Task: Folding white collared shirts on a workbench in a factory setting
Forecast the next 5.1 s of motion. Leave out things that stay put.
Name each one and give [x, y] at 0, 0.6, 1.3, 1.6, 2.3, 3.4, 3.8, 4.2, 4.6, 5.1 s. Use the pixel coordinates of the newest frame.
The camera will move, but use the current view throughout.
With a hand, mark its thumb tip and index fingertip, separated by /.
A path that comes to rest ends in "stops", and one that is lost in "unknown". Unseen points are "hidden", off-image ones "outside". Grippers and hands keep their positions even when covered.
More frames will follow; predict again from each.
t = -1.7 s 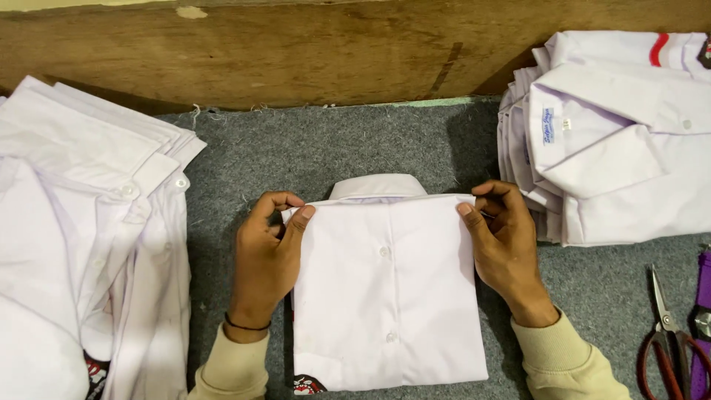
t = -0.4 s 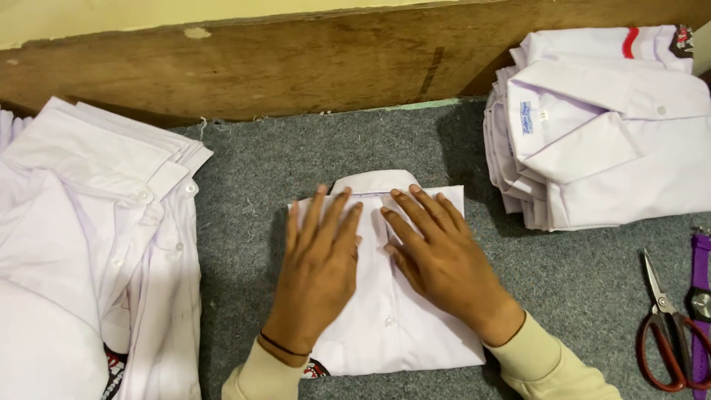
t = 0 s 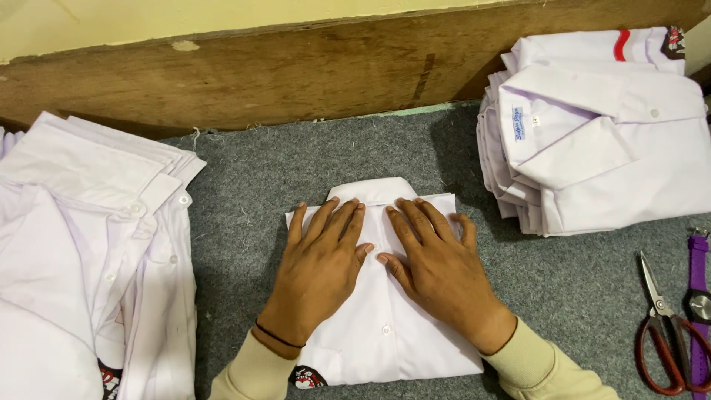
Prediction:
left hand: [368, 245]/[361, 207] [340, 191]/[338, 189] [336, 194]/[335, 184] [331, 195]/[335, 189] [331, 203]/[330, 194] [330, 191]/[330, 193] [335, 197]/[326, 191] [305, 210]/[293, 204] [291, 220]/[298, 220] [287, 220]/[302, 215]
right hand: [381, 256]/[391, 209] [406, 176]/[413, 192] [399, 182]/[395, 178] [402, 182]/[388, 176] [399, 192]/[402, 194] [406, 179]/[412, 199] [396, 184]/[402, 189] [367, 219]/[365, 203] [363, 219]/[360, 209] [357, 216]/[365, 207]

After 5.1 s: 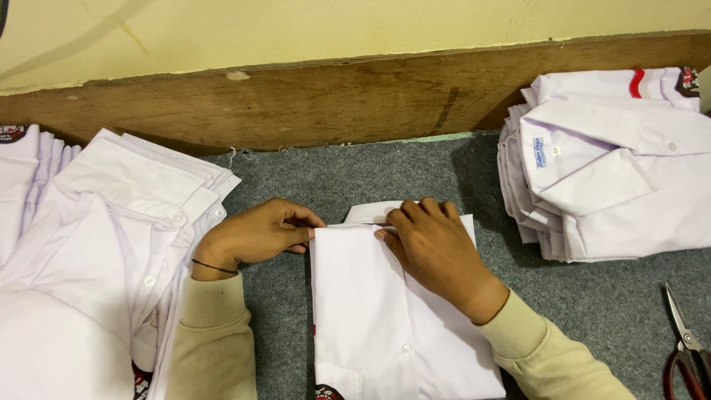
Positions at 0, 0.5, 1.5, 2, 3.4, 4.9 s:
left hand: [317, 236]/[330, 233] [328, 234]/[330, 239] [406, 350]/[375, 294] [430, 378]/[383, 300] [326, 252]/[323, 239] [331, 280]/[326, 256]
right hand: [384, 235]/[391, 227] [411, 217]/[435, 224] [383, 317]/[378, 261] [390, 308]/[387, 250] [388, 287]/[375, 282] [323, 235]/[324, 233]

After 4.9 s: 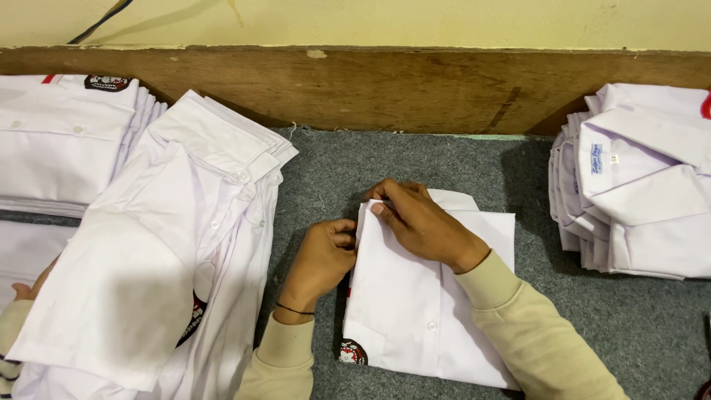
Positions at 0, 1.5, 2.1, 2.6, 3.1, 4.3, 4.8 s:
left hand: [371, 252]/[369, 230] [361, 312]/[345, 277] [366, 353]/[345, 301] [382, 352]/[365, 292] [439, 346]/[440, 296] [515, 226]/[521, 223] [533, 225]/[530, 222]
right hand: [375, 204]/[376, 203] [362, 213]/[364, 204] [365, 326]/[354, 281] [403, 326]/[393, 274] [524, 239]/[522, 215] [529, 268]/[525, 255] [524, 264]/[523, 280]

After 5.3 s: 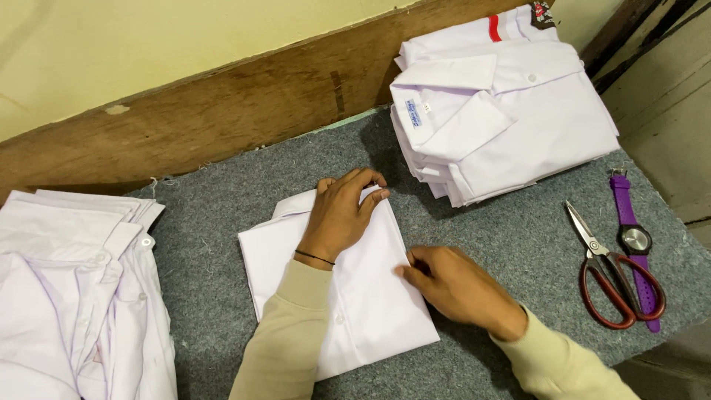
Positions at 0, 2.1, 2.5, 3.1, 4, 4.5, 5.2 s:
white collared shirt: [339, 282] [333, 297] [333, 297] [333, 297] [327, 287] [327, 284] [325, 282]
right hand: [397, 270]/[421, 283] [364, 269]/[358, 259] [368, 271]/[361, 263] [370, 274]/[363, 266] [339, 260]/[350, 208] [334, 217]/[333, 202] [326, 190]/[333, 188]

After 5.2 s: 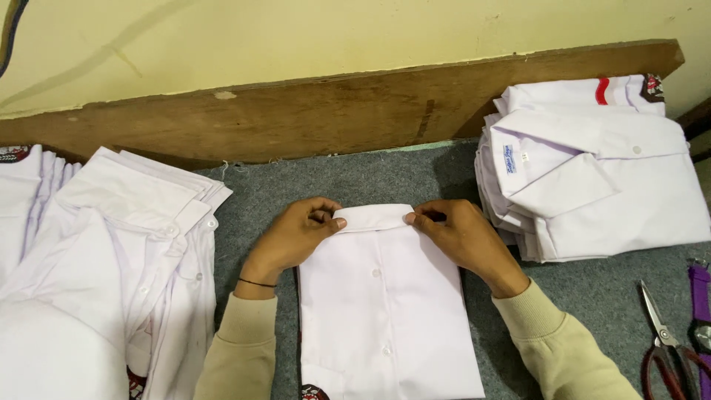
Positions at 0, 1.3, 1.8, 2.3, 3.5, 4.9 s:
white collared shirt: [384, 307] [384, 308] [387, 310] [390, 318] [386, 332] outside
left hand: [342, 222]/[340, 211] [340, 213]/[340, 212] [340, 236]/[330, 229] [365, 250]/[356, 213] [377, 356]/[353, 302] outside
right hand: [408, 217]/[411, 215] [412, 211]/[408, 222] [422, 224]/[435, 234] [421, 249]/[416, 230] [397, 362]/[402, 303] outside

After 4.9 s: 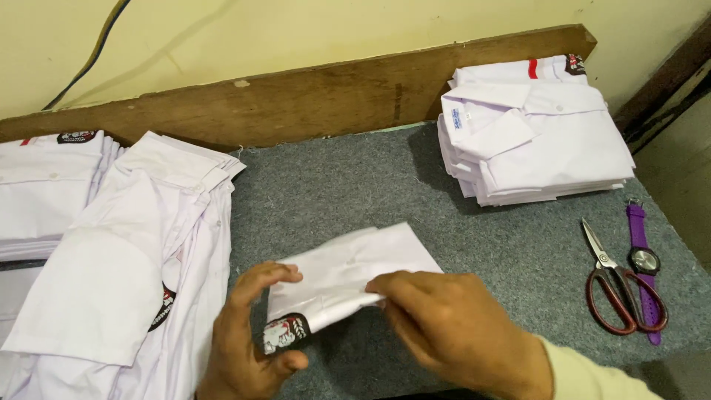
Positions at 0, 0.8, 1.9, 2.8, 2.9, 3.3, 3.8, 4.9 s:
white collared shirt: [347, 278] [392, 295] [394, 291] [407, 292] [408, 293] [419, 295] [420, 296] [444, 287]
left hand: [304, 360]/[284, 275] [333, 282]/[332, 264] [312, 314]/[311, 292] [318, 305]/[313, 299] [321, 287]/[318, 282] [334, 263]/[328, 259] [336, 306]/[325, 280] [356, 309]/[355, 267]
right hand: [385, 306]/[370, 289] [415, 213]/[431, 218] [432, 264]/[438, 219] [433, 231]/[461, 243] [446, 238]/[472, 254] [469, 263]/[494, 288] [471, 257]/[484, 273] [515, 265]/[506, 259]

